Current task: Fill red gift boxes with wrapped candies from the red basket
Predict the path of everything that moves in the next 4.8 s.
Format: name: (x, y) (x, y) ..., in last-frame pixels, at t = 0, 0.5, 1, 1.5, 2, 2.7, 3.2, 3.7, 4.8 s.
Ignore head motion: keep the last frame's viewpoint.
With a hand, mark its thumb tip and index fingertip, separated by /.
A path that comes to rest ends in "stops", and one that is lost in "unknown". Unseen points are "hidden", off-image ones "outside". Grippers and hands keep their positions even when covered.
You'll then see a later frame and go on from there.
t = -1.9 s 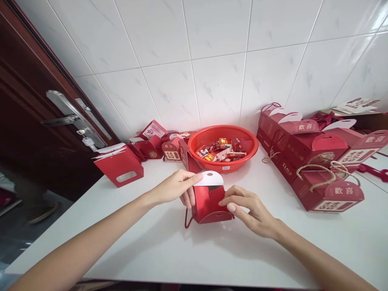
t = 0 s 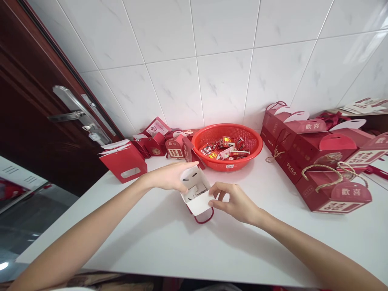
small red gift box with red cord handles: (197, 194) (210, 195) (218, 189) (219, 184) stops
left hand: (186, 191)/(199, 164) (198, 199)/(204, 166) (211, 180)/(211, 163) (220, 156)/(223, 157) (225, 167)/(226, 156) (228, 148)/(228, 148) (232, 133)/(229, 136) (229, 138)/(231, 142) (244, 138)/(232, 137)
right hand: (209, 202)/(209, 198) (226, 207)/(222, 178) (242, 175)/(236, 165) (231, 135)/(230, 137) (233, 137)/(232, 137) (235, 139)/(234, 136) (233, 142)/(234, 138) (236, 135)/(239, 134) (235, 131)/(236, 133)

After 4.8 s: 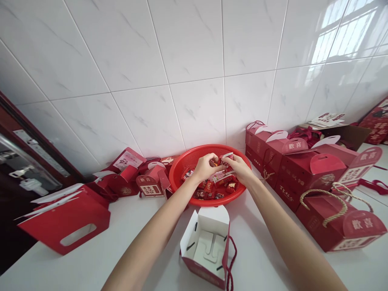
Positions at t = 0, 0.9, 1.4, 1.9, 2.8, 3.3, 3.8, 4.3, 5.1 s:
small red gift box with red cord handles: (206, 247) (206, 247) (206, 247) (206, 247) (206, 247) (207, 265) (209, 260) (205, 265) (205, 273)
handful of wrapped candies: (223, 162) (229, 158) (231, 161) (229, 161) (217, 184) (212, 199) (210, 205) (201, 228) (205, 260)
left hand: (230, 166)/(217, 164) (227, 187)/(228, 184) (215, 188)/(222, 187) (212, 167)/(220, 164) (196, 173)/(199, 172) (193, 240)/(196, 229) (199, 285)/(196, 240) (192, 285)/(182, 252) outside/(191, 241)
right hand: (220, 158)/(221, 159) (223, 156)/(229, 157) (224, 152)/(227, 155) (223, 153)/(224, 157) (210, 194)/(210, 182) (199, 219)/(202, 207) (191, 207)/(203, 198) (189, 218)/(200, 216) (201, 245)/(207, 252)

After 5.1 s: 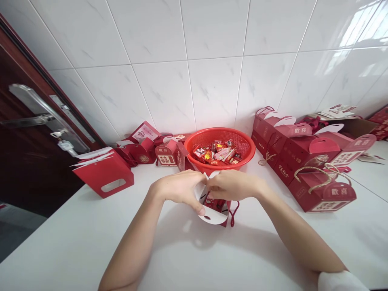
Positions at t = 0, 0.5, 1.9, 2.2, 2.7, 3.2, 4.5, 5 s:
small red gift box with red cord handles: (215, 209) (217, 201) (213, 208) (215, 202) (216, 201) (217, 201) (224, 193) (235, 204)
left hand: (206, 216)/(204, 192) (211, 212)/(212, 191) (210, 204)/(207, 194) (211, 198)/(207, 187) (214, 198)/(210, 183) (204, 189)/(205, 180) (213, 165)/(218, 153) (238, 190)/(235, 146)
right hand: (213, 193)/(216, 199) (231, 188)/(238, 177) (238, 201)/(238, 204) (240, 210)/(232, 205) (233, 178)/(227, 171) (236, 171)/(229, 164) (235, 172)/(231, 166) (236, 170)/(237, 177)

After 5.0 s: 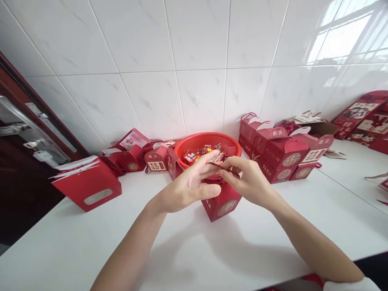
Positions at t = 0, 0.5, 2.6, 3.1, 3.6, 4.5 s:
small red gift box with red cord handles: (221, 200) (316, 189) hidden (314, 182) stops
red gift bag with oval window: hidden hidden hidden (101, 182) (105, 184) (205, 186)
left hand: (222, 186)/(220, 149) (204, 168)/(208, 154) unknown
right hand: (223, 171)/(223, 176) (331, 157)/(335, 160) (274, 160)/(274, 159) (241, 165)/(240, 166) (230, 170)/(227, 170) (218, 154)/(221, 159)

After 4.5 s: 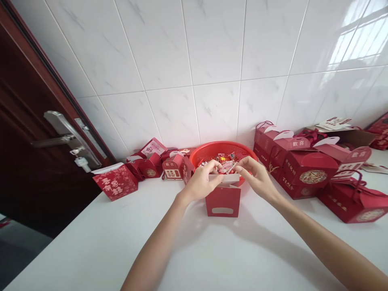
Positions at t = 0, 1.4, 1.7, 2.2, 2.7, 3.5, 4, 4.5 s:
red gift bag with oval window: (223, 198) (237, 202) stops
red plastic basket: (224, 163) (224, 163) (224, 163) (225, 160) (226, 158) (222, 153) (220, 149) (219, 148)
handful of wrapped candies with dotted red packet: hidden hidden hidden hidden hidden (236, 154) (230, 150) (229, 148)
left hand: (224, 175)/(222, 171) (228, 180)/(229, 175) (223, 175)/(227, 172) (236, 178)/(235, 161) (236, 173)/(238, 168) (225, 161)/(220, 150) (221, 157)/(220, 155) (215, 158)/(216, 152)
right hand: (236, 165)/(238, 170) (238, 150)/(237, 148) (238, 153)/(237, 150) (240, 153)/(241, 152) (246, 152)/(246, 151) (235, 153)/(236, 150) (229, 153)/(230, 146) (230, 150)/(229, 144)

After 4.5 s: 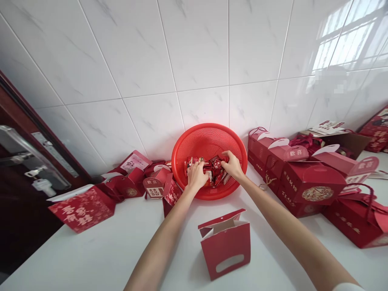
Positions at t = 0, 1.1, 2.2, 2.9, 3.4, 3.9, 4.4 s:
handful of wrapped candies with dotted red packet: (221, 160) (219, 164) (234, 157) (222, 165) (232, 160) (237, 159) (242, 157)
left hand: (206, 171)/(207, 165) (214, 172)/(215, 167) (219, 170)/(217, 164) (210, 169)/(218, 163) (205, 173)/(211, 167) (216, 178)/(218, 177) (221, 175)/(223, 176)
right hand: (222, 162)/(221, 155) (223, 168)/(221, 162) (232, 153)/(240, 155) (225, 154)/(228, 157) (232, 155)/(236, 151) (235, 154)/(239, 151) (238, 153)/(241, 149)

